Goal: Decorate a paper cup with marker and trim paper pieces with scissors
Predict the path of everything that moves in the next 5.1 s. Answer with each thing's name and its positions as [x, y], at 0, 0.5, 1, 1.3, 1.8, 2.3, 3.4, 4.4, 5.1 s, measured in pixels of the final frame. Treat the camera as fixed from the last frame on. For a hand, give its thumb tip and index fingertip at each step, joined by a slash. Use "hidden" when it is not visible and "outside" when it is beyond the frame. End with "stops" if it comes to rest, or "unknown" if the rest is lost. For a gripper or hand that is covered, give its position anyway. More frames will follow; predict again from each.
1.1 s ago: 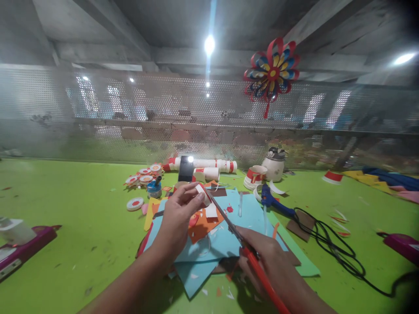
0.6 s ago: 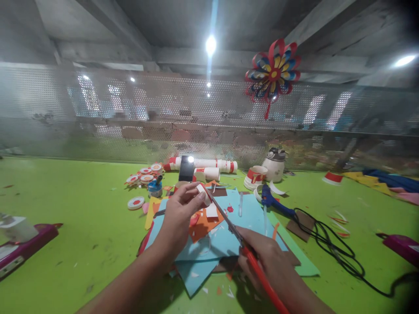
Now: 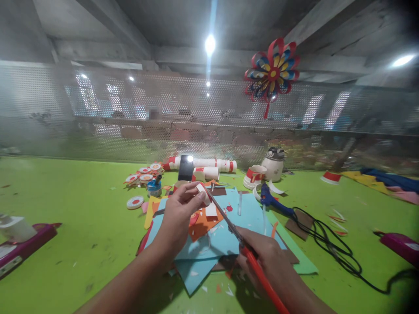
red-handled scissors: [243, 244] [242, 244] [241, 243] [241, 243] [242, 243] [241, 242] [247, 234] [242, 242] [244, 244]
right hand: [244, 253]/[226, 242] [242, 252]/[226, 238] [243, 255]/[227, 241] [242, 253]/[226, 241] [244, 254]/[227, 240] [243, 252]/[226, 233] [245, 244]/[235, 240] [244, 248]/[229, 227] [247, 254]/[227, 242]

